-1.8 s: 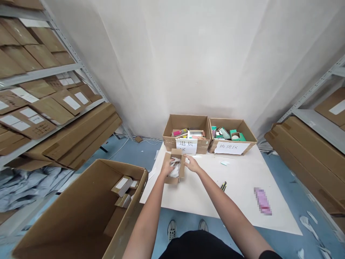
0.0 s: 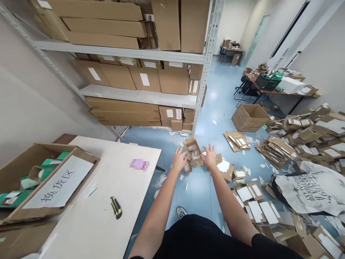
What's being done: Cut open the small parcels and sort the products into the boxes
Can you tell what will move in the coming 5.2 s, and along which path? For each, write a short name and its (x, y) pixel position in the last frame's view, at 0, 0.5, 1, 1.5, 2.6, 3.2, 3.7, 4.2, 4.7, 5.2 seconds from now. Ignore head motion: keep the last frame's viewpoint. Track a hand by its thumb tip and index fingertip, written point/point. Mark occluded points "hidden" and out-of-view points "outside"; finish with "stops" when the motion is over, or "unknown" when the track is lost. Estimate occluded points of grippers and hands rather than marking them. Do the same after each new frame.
left hand: (186, 158)/(188, 152) (156, 164)/(156, 157) outside unknown
right hand: (201, 155)/(202, 147) (167, 154)/(165, 147) outside unknown

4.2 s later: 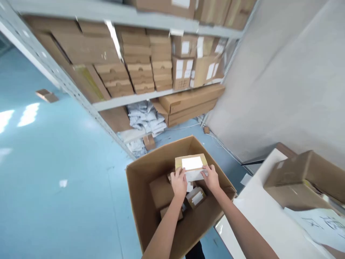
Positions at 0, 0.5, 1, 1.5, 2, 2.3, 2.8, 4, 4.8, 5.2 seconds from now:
small taped cardboard parcel with white label: (191, 167) (277, 216) outside outside outside outside outside outside outside outside
left hand: (184, 175)/(187, 168) (260, 213)/(270, 208) outside outside outside outside outside outside outside outside
right hand: (203, 171)/(202, 168) (296, 242)/(295, 236) outside outside outside outside outside unknown

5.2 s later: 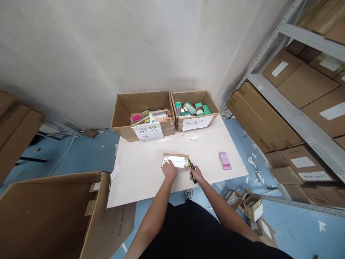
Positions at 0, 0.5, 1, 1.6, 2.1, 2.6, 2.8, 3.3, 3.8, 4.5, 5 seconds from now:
small taped cardboard parcel with white label: (176, 162) (175, 161) (175, 161) (177, 160) (173, 161) (163, 162) (162, 162) (162, 163) (163, 162) (161, 163) (153, 160)
black and yellow utility knife: (192, 170) (192, 166) (193, 170) (189, 163) (189, 150) (177, 146) (183, 162) (182, 167) (179, 168) (176, 163) (166, 165)
left hand: (177, 167)/(169, 160) (177, 167)/(176, 159) (176, 167)/(176, 158) (171, 160)/(171, 153) (169, 170)/(173, 157) (166, 168)/(164, 160) (166, 168)/(167, 158) (167, 168)/(167, 159) (161, 162)/(160, 156) (155, 167)/(153, 165) unknown
right hand: (188, 167)/(191, 168) (191, 163)/(191, 168) (190, 164)/(192, 169) (183, 164)/(188, 166) (181, 153)/(186, 153) (174, 149)/(177, 149) (180, 156)/(182, 160) (175, 159)/(178, 166) (174, 165)/(178, 167) (176, 155)/(175, 159) (163, 158)/(163, 161)

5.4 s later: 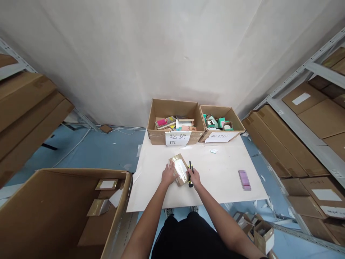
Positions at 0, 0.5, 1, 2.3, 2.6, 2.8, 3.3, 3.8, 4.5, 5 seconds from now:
black and yellow utility knife: (190, 176) (177, 160) (191, 182) (198, 177) (200, 180) (202, 182) (191, 171) (192, 179) (199, 184) (197, 189)
left hand: (177, 174)/(174, 162) (179, 175)/(175, 163) (178, 175)/(175, 163) (178, 173)/(179, 165) (177, 174)/(179, 165) (177, 174)/(179, 165) (173, 172)/(172, 165) (177, 177)/(184, 166) (179, 179)/(182, 169) (180, 179)/(182, 169)
right hand: (188, 168)/(187, 172) (174, 161)/(177, 161) (185, 182)/(188, 183) (195, 167)/(196, 174) (195, 172)/(198, 179) (196, 175)/(200, 182) (185, 169)/(188, 171) (187, 180)/(192, 181) (195, 174)/(195, 183) (192, 181)/(195, 190)

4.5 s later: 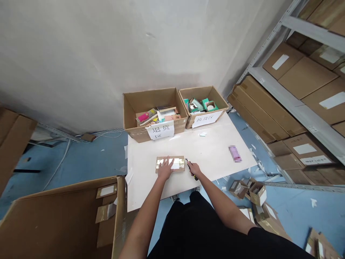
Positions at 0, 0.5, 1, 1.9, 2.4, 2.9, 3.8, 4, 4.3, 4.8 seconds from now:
black and yellow utility knife: (192, 169) (191, 174) (186, 158) (207, 155) stops
green and pink product box: hidden hidden hidden hidden hidden hidden (170, 178) (170, 178) (164, 178) (155, 179)
left hand: (173, 169)/(174, 159) (173, 169)/(174, 159) (171, 163)/(163, 158) (174, 161)/(168, 158) (170, 164)/(168, 158) unknown
right hand: (187, 161)/(189, 169) (186, 168)/(189, 176) (179, 159)/(183, 160) (177, 163)/(183, 154) (177, 166)/(184, 153) (188, 164)/(187, 156) (181, 156)/(180, 146) (176, 155)/(173, 146) (173, 171)/(165, 162) (174, 170)/(166, 159)

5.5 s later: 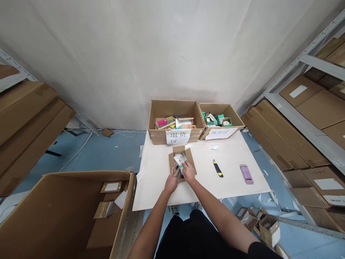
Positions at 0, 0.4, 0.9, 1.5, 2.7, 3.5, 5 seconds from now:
small taped cardboard parcel with white label: (182, 164) (181, 164) (180, 163) (169, 163) (160, 167) stops
green and pink product box: (181, 168) (180, 168) (182, 170) (204, 159) (204, 159) (213, 158) (217, 161)
left hand: (179, 182)/(180, 184) (179, 182)/(180, 183) (179, 179)/(181, 178) (166, 179)/(166, 181) (185, 165)/(190, 154) (199, 160)/(201, 159) (201, 168)/(198, 154)
right hand: (184, 168)/(181, 164) (179, 169)/(179, 164) (186, 172)/(183, 166) (198, 168)/(196, 162) (194, 172)/(192, 162) (205, 163)/(205, 158) (214, 140)/(217, 137)

